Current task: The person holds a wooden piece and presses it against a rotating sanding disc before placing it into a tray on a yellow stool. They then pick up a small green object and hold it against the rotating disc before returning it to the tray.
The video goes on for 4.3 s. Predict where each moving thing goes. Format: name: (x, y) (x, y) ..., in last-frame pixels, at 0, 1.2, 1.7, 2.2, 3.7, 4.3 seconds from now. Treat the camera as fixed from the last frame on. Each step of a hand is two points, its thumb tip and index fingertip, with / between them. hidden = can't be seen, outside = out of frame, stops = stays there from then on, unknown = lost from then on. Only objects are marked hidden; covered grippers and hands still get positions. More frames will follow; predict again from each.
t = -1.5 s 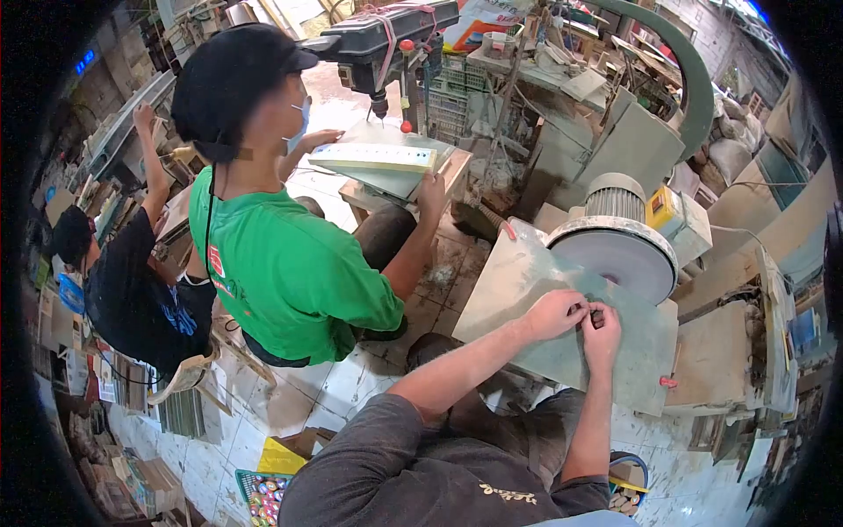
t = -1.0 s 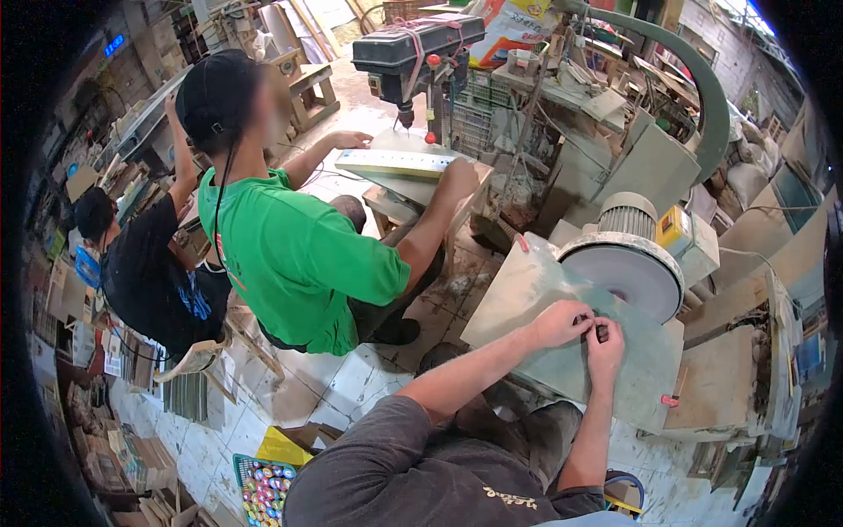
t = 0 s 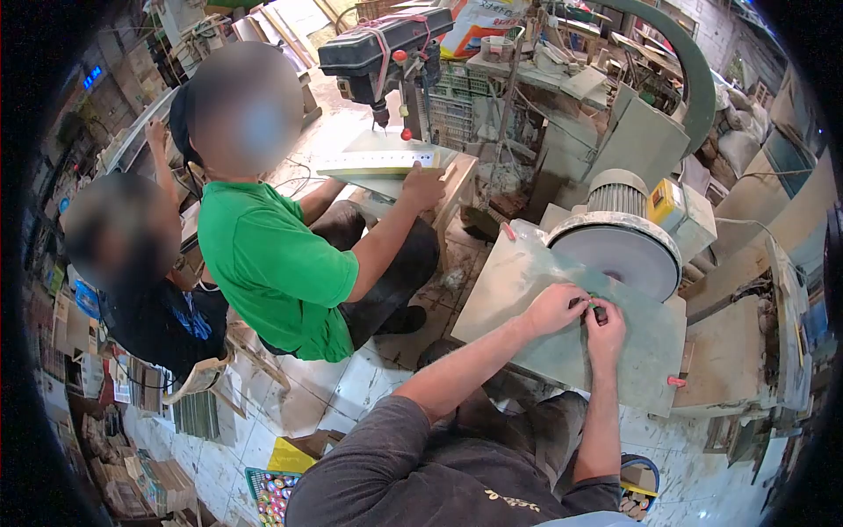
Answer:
small round green wooden piece: (591, 299) (593, 271) stops
left hand: (583, 305)/(587, 298) (584, 275)/(586, 272) (583, 277)/(585, 272) (583, 279)/(584, 274) stops
right hand: (590, 309)/(595, 300) (591, 276)/(599, 278) stops

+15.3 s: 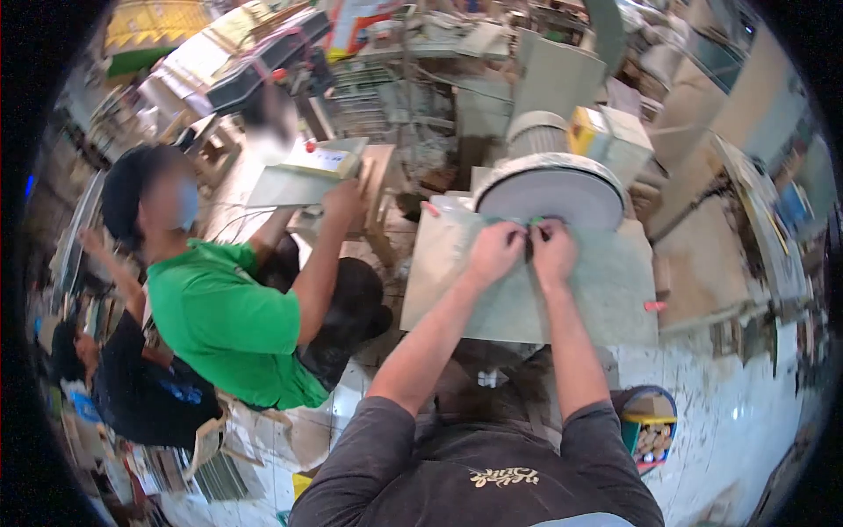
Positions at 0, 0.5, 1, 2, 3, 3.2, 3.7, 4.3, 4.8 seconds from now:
small round green wooden piece: (535, 224) (536, 224) (534, 223) (533, 225) (468, 278) (368, 361) (301, 471) hidden hidden
left hand: (520, 235)/(522, 231) (520, 233)/(520, 229) (520, 234)/(521, 229) (517, 238)/(518, 237) (479, 287)/(471, 271) (377, 367)/(364, 352) (313, 468)/(303, 465) outside outside
right hand: (535, 227)/(542, 226) (537, 229)/(543, 225) (538, 229)/(544, 225) (536, 224)/(543, 223) (536, 230)/(533, 229) (533, 233)/(530, 232) (527, 239)/(523, 240) (529, 232)/(524, 232) (530, 232)/(526, 231)

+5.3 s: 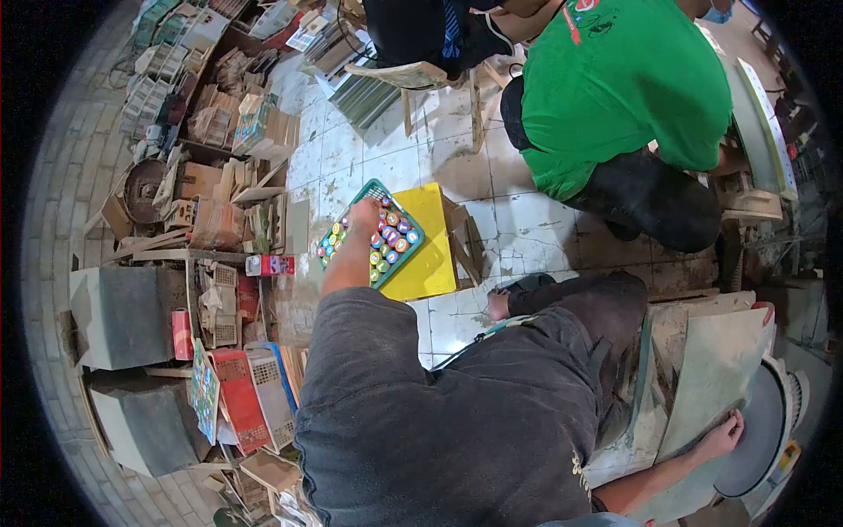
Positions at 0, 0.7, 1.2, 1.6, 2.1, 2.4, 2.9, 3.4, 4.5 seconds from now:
left hand: (374, 210)/(379, 206) (387, 204)/(386, 205) (491, 265)/(494, 256) (467, 279)/(464, 269) (469, 274)/(467, 268) (481, 270)/(475, 265) (546, 302)/(543, 303) (522, 303)/(519, 304) (497, 279)/(499, 279)

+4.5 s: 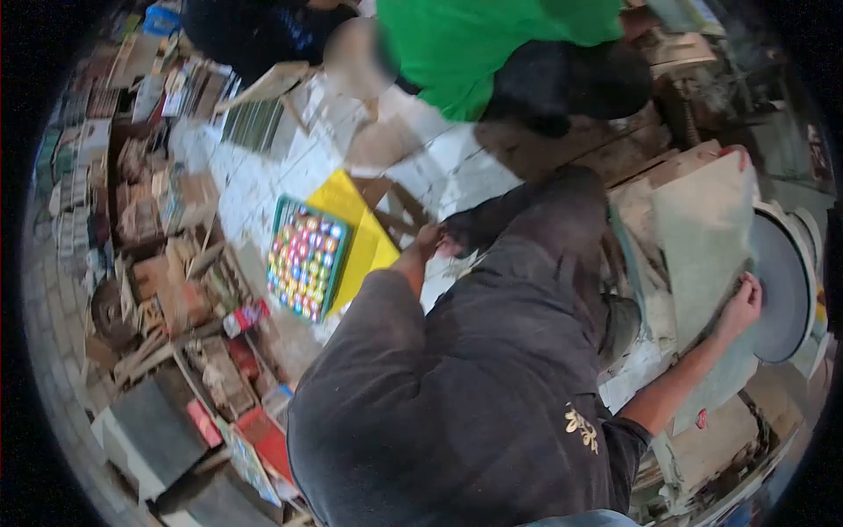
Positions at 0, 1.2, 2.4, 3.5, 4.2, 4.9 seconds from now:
small round yellow-green wooden piece: hidden hidden hidden (566, 481) (732, 370) (755, 287)
left hand: (444, 230)/(446, 229) (446, 267)/(457, 242) (510, 217)/(505, 212) (508, 198)/(505, 195) (612, 175)/(620, 173) (751, 282)/(755, 280)
right hand: (747, 281)/(745, 273) (749, 281)/(746, 274) (702, 420)/(704, 415) (573, 475)/(571, 479) (725, 375)/(730, 375) (749, 294)/(753, 294)

